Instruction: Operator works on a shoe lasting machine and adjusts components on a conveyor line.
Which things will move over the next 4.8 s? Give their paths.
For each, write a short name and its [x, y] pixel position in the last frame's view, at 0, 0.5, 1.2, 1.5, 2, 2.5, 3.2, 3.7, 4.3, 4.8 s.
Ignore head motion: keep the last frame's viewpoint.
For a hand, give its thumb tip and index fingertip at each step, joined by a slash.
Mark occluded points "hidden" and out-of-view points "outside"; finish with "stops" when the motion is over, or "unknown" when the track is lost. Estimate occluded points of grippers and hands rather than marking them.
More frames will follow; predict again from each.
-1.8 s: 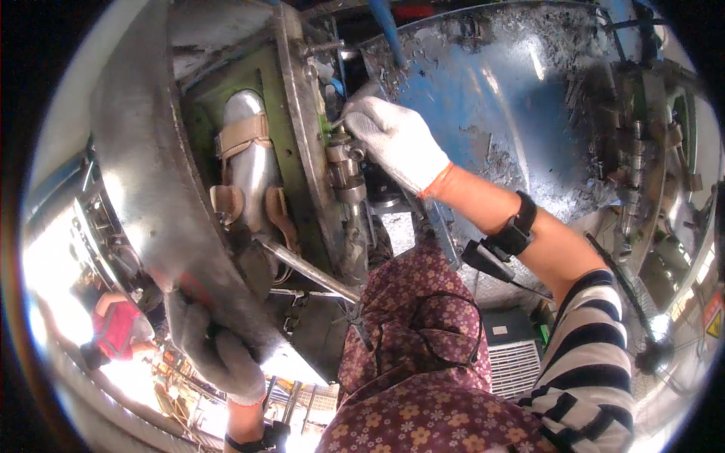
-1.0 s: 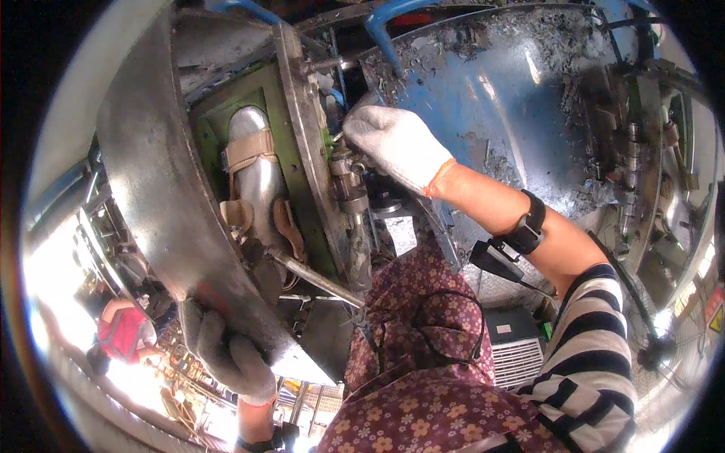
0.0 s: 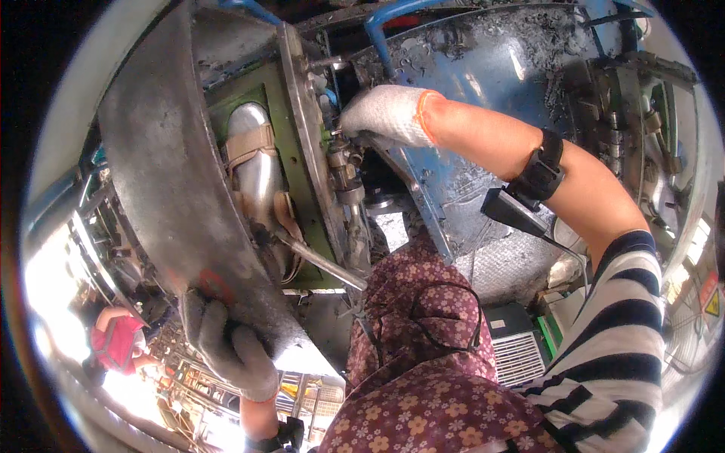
metal hex key: [377, 151] [339, 96] [364, 102] [359, 117] [334, 112] [315, 136] [405, 155] [416, 214] [468, 281] [350, 389]
left hand: [229, 332]/[210, 303] [233, 330]/[216, 301] [235, 333]/[219, 306] [234, 336]/[220, 308] [234, 335]/[212, 305] [230, 331]/[213, 304] [234, 327]/[215, 302] [238, 326]/[209, 299] [225, 374]/[206, 367] [310, 338]/[309, 329]
right hand: [346, 139]/[364, 142] [335, 117]/[347, 129] [343, 125]/[360, 127] [349, 131]/[362, 138] [343, 122]/[363, 132] [328, 118]/[348, 133] [348, 109]/[365, 124] [433, 210]/[436, 227] [460, 315]/[452, 279] [368, 398]/[372, 384]

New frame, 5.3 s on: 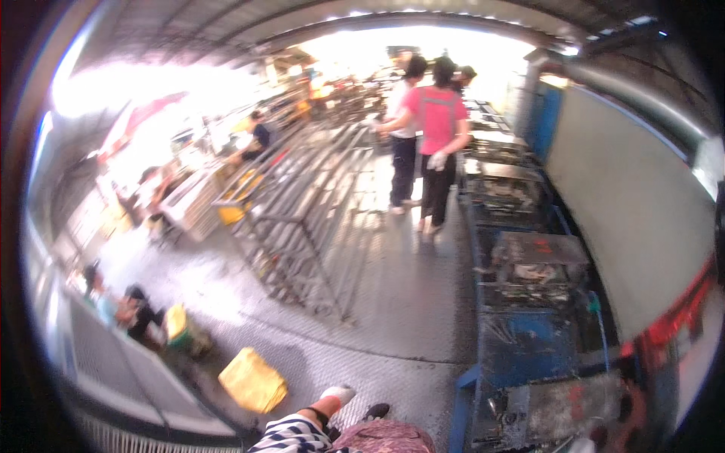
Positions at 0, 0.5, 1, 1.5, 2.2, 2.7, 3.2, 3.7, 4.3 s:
metal hex key: hidden hidden hidden hidden [412, 197] [311, 185] [316, 197] hidden hidden
left hand: [354, 393]/[349, 391] [325, 421]/[319, 424] [339, 386]/[335, 386] [360, 298]/[359, 303] [313, 349]/[314, 352] [280, 369]/[279, 373] [254, 308]/[256, 314] [205, 321]/[216, 333] [183, 293]/[187, 296]
right hand: [577, 441]/[583, 440] [582, 432]/[589, 426] [619, 383]/[622, 381] [578, 275]/[579, 282] [419, 199]/[423, 205] [317, 192]/[319, 189] [317, 200]/[317, 196] [331, 197]/[341, 193] [312, 161]/[319, 160]

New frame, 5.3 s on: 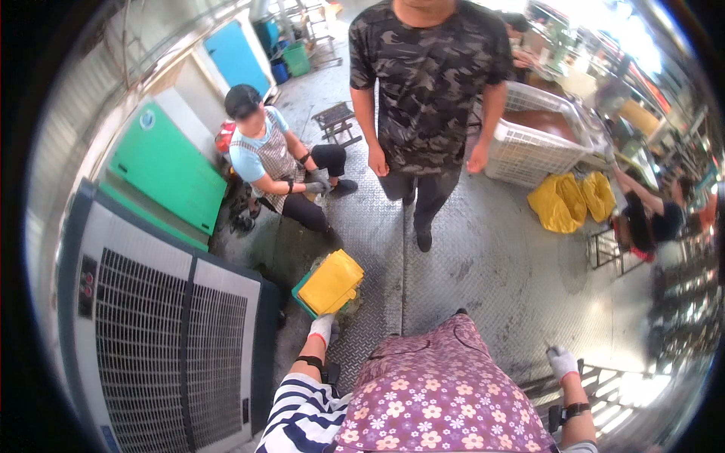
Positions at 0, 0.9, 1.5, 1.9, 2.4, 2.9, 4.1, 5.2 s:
metal hex key: [549, 347] hidden hidden hidden [491, 174] [485, 177] hidden [469, 186]
left hand: [330, 316]/[335, 319] [441, 357]/[442, 357] [506, 378]/[510, 370] [477, 348]/[480, 343] [467, 313]/[469, 313] [489, 319]/[490, 318] outside [484, 311]/[485, 312]
right hand: [550, 353]/[552, 352] [513, 225]/[508, 223] [499, 199]/[500, 195] [516, 189]/[515, 187] [498, 178]/[496, 182] [493, 181]/[491, 180] [472, 175]/[470, 176] [474, 184]/[469, 186]

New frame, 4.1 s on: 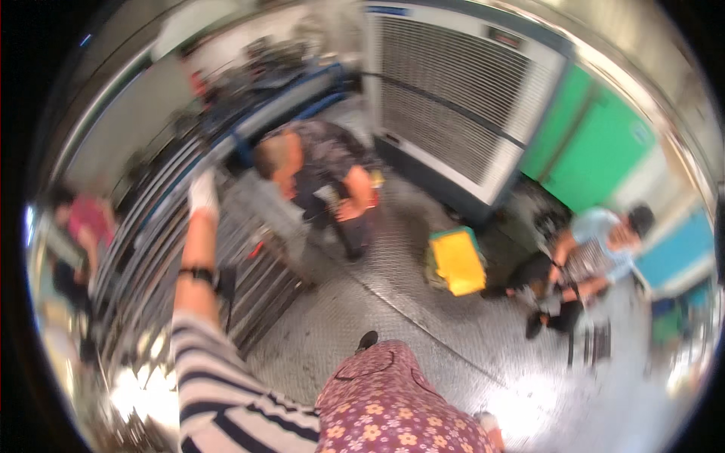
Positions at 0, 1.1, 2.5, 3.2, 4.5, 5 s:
metal hex key: hidden [464, 394] [461, 441] hidden [448, 440] [447, 445]
left hand: [211, 171]/[213, 165] [343, 336]/[342, 338] [316, 356]/[318, 361] [320, 355]/[322, 355] [312, 359]/[313, 362] [318, 355]/[320, 359]
right hand: [473, 419]/[474, 418] [463, 398]/[464, 396] [456, 444]/[455, 441] [440, 444]/[449, 441] [443, 443]/[447, 445] [440, 449]/[446, 449]

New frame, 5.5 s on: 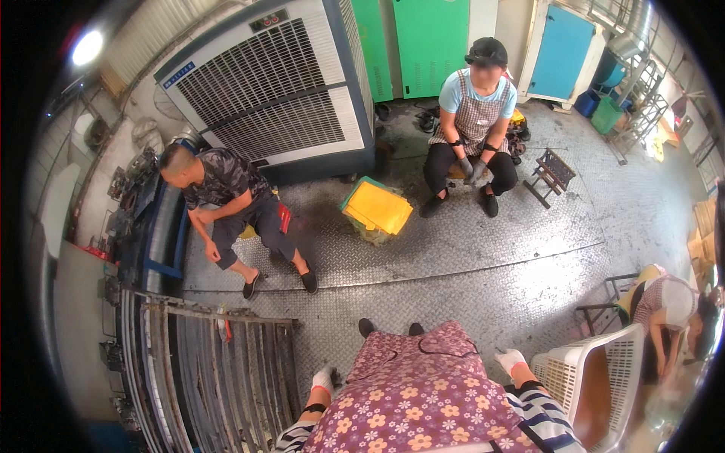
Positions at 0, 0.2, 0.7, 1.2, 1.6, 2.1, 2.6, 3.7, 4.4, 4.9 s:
metal hex key: [497, 351] [499, 353] [497, 346] [497, 341] [495, 328] stops
left hand: [330, 366]/[335, 368] [330, 362]/[335, 364] [328, 359]/[333, 362] [327, 352]/[330, 354] [330, 359]/[333, 362] [327, 343]/[330, 345] [327, 346]/[330, 349] [332, 354]/[334, 356] stops
right hand: [493, 356]/[497, 353] [497, 356]/[502, 357] [497, 354]/[499, 351] [497, 349]/[499, 348] [492, 339]/[495, 334] [493, 339]/[502, 337] [494, 336]/[496, 337] [496, 343]/[499, 345] stops

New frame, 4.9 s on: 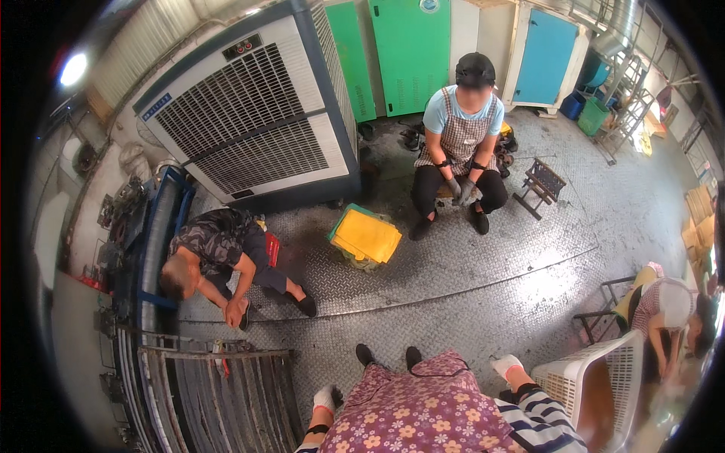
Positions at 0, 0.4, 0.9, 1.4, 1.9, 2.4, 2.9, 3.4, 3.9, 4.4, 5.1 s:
metal hex key: [493, 358] [493, 357] [493, 358] [493, 359] [491, 360] [490, 357] [496, 353] [495, 375] [487, 338] stops
left hand: [331, 384]/[335, 386] [330, 385]/[334, 387] [329, 387]/[333, 389] [330, 389]/[333, 391] [331, 387]/[332, 391] [336, 383]/[338, 387] [354, 256]/[379, 264] [336, 358]/[337, 366] [323, 383]/[328, 384] [323, 385]/[327, 387] [322, 364]/[329, 372]
right hand: [491, 364]/[498, 366] [497, 364]/[498, 364] [493, 365]/[497, 363] [491, 365]/[497, 363] [492, 370]/[493, 370] [489, 365]/[493, 364] [495, 358]/[499, 359] [496, 380]/[498, 385] [485, 342]/[491, 344] [485, 343]/[491, 340] [487, 346]/[491, 349]

